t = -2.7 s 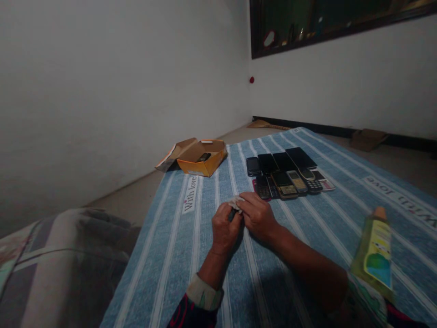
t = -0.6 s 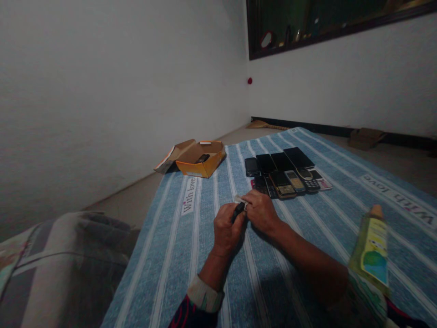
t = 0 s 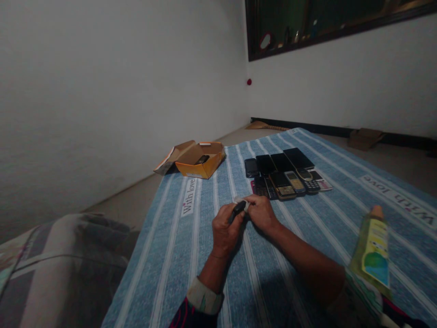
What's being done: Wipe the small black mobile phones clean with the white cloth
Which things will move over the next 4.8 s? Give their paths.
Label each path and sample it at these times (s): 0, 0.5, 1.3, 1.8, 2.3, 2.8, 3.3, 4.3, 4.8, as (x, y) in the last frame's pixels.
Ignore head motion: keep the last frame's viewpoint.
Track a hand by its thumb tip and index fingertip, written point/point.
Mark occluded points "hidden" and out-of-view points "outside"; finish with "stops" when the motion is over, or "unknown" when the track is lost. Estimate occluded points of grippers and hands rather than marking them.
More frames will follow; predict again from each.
small black mobile phone: (238, 210) (233, 213) (228, 216) (227, 216) (229, 216) (231, 215) (230, 216) (225, 220) (228, 217)
white cloth: (244, 202) (238, 203) (236, 211) (232, 210) (233, 210) (242, 209) (241, 210) (230, 215) (237, 215)
left hand: (241, 212)/(242, 206) (239, 214)/(240, 208) (233, 217)/(233, 213) (233, 218)/(234, 214) (234, 218)/(235, 215) (232, 219)/(233, 215) (231, 219)/(233, 215) (235, 220)/(236, 213) (234, 220)/(236, 212)
right hand: (247, 206)/(236, 207) (246, 209)/(233, 203) (240, 213)/(232, 210) (239, 215)/(230, 213) (238, 214)/(231, 215) (248, 212)/(240, 210) (248, 212)/(241, 213) (232, 216)/(227, 218) (240, 212)/(235, 216)

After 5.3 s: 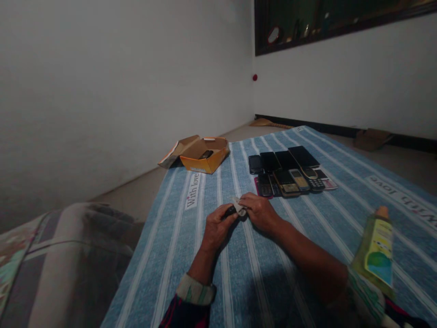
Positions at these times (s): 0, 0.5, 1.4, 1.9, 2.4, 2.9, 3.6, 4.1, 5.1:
white cloth: (240, 208) (237, 207) (233, 206) (229, 208) (232, 206) (237, 205) (229, 213) (248, 202) (231, 210)
left hand: (238, 215)/(239, 206) (237, 214)/(239, 206) (237, 214)/(239, 211) (237, 215)/(238, 217) (238, 214)/(239, 214) (239, 214)/(240, 210) (236, 214)/(237, 220) (239, 214)/(239, 208) (237, 214)/(238, 216)
right hand: (243, 206)/(235, 209) (243, 207)/(234, 209) (240, 207)/(230, 208) (237, 211)/(227, 211) (240, 208)/(230, 208) (244, 207)/(233, 207) (236, 213)/(227, 216) (254, 202)/(244, 201) (239, 211)/(229, 210)

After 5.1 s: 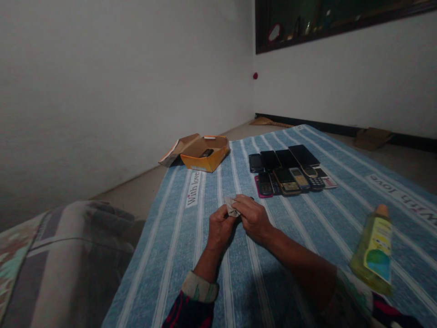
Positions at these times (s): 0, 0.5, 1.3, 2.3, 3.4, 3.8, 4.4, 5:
small black mobile phone: (229, 215) (230, 215) (234, 208) (232, 211) (232, 210) (236, 207) (240, 206) (243, 205)
white cloth: (231, 208) (232, 207) (245, 199) (238, 203) (235, 201) (243, 201) (249, 196) (253, 194)
left hand: (238, 211)/(239, 214) (239, 212)/(240, 212) (238, 211)/(238, 206) (239, 214)/(241, 208) (241, 211)/(240, 209) (242, 211)/(241, 206) stops
right hand: (240, 208)/(229, 208) (242, 208)/(229, 207) (255, 202)/(242, 198) (243, 207)/(238, 211) (242, 206)/(237, 209) (250, 203)/(244, 205) (255, 198)/(248, 201) (254, 197)/(246, 196)

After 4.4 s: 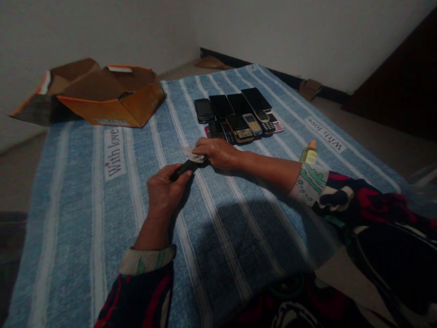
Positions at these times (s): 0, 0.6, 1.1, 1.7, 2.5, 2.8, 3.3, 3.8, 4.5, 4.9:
small black mobile phone: (185, 169) (189, 166) (184, 166) (177, 161) (166, 163) (168, 163) (169, 170) (178, 176) (181, 178) (185, 176)
white cloth: (195, 156) (199, 153) (192, 155) (188, 150) (177, 165) (180, 164) (186, 170) (194, 169) (198, 169) (197, 159)
left hand: (189, 172)/(187, 168) (191, 169)/(189, 166) (188, 168)/(189, 167) (176, 163)/(178, 159) (158, 162)/(169, 161) (162, 162)/(173, 162) (178, 172)/(175, 165) (175, 176)/(175, 173) (177, 181)/(181, 178) (183, 175)/(189, 173)
right hand: (202, 156)/(195, 161) (201, 156)/(191, 156) (195, 158)/(186, 155) (185, 152)/(181, 148) (168, 172)/(168, 174) (173, 171)/(174, 171) (194, 173)/(191, 172) (204, 171)/(197, 169) (198, 174)/(199, 178) (196, 164)/(192, 166)

